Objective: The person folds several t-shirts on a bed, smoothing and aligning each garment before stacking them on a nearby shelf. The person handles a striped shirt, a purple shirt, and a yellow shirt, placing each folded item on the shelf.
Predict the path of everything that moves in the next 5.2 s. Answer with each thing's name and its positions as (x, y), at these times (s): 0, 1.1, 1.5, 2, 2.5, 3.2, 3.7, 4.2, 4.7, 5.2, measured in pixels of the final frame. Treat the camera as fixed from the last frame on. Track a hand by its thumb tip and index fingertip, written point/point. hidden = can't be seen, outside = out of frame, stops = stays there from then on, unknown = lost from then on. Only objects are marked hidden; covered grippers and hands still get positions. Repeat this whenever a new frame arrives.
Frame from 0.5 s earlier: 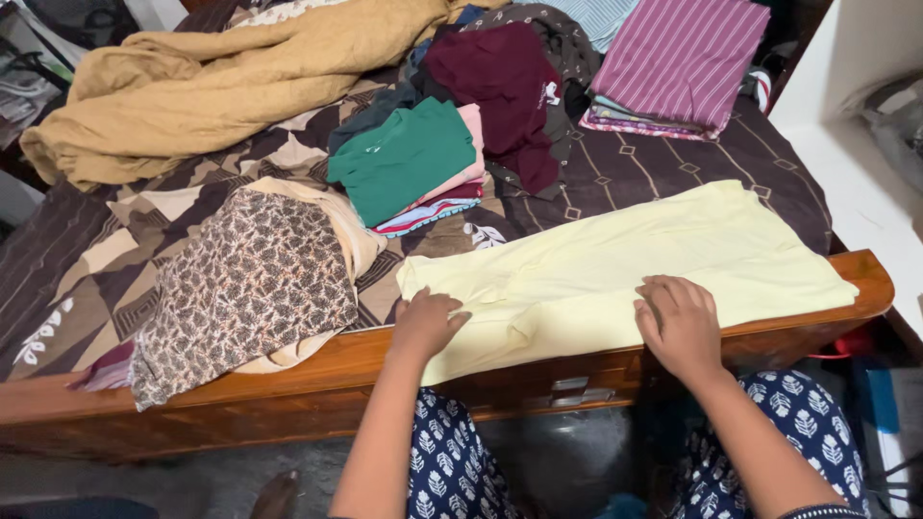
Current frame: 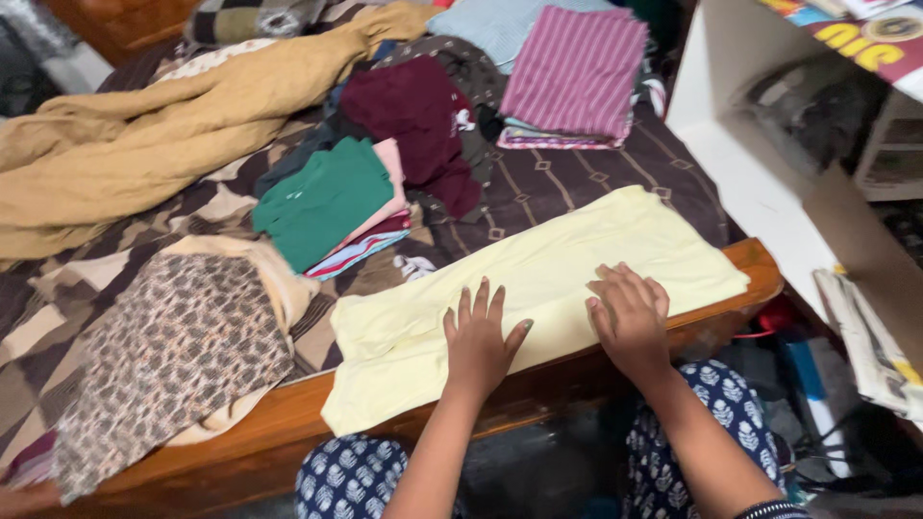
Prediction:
pale yellow t-shirt: (534, 300) (499, 307) (461, 321) (457, 321) (466, 321) (469, 320) (461, 326) (446, 326) (433, 325) (419, 329)
left hand: (525, 326)/(496, 289) (535, 324)/(503, 296) (523, 326)/(504, 299) (500, 290)/(474, 273) (503, 271)/(496, 256) (604, 271)/(594, 253) (606, 275)/(579, 256) (529, 272)/(529, 245) (466, 313)/(468, 246) (405, 327)/(403, 276)
right hand: (596, 302)/(594, 288) (579, 237)/(588, 230) (491, 301)/(482, 291) (540, 373)/(535, 333) (535, 359)/(531, 346) (567, 347)/(573, 356) (646, 290)/(630, 306) (632, 289)/(622, 297) (607, 296)/(613, 281) (542, 349)/(542, 321)

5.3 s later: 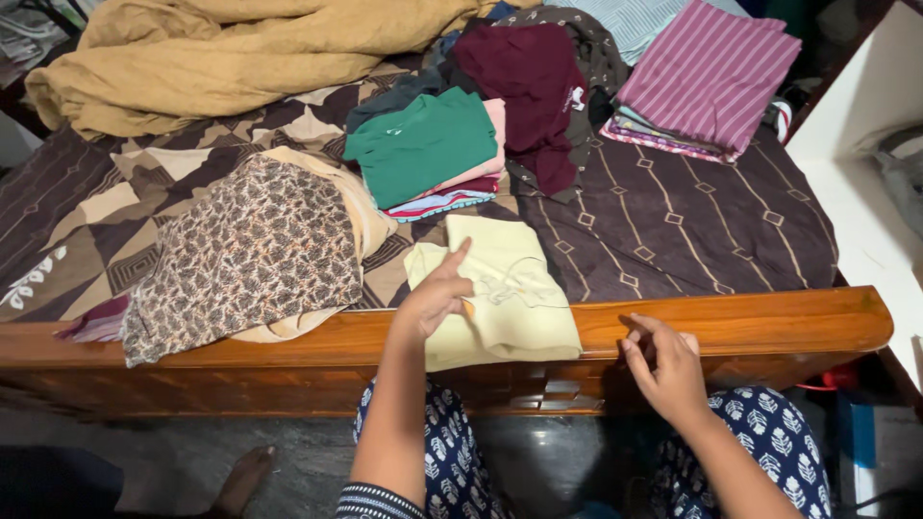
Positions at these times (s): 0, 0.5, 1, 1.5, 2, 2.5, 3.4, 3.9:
pale yellow t-shirt: (493, 294) (475, 302) (469, 303) (467, 300) (471, 302) (602, 336) (568, 292) (574, 299)
left hand: (469, 289)/(467, 241) (420, 309)/(413, 266) (445, 368)/(441, 350) (453, 380)/(443, 348) (493, 354)/(513, 310) (600, 451)/(613, 390) (506, 327)/(496, 301) (507, 277)/(492, 249)
right hand: (625, 345)/(632, 319) (591, 356)/(591, 336) (509, 383)/(501, 350) (520, 377)/(516, 366) (531, 387)/(522, 389) (657, 316)/(605, 304) (612, 314)/(618, 292) (637, 287)/(644, 270)

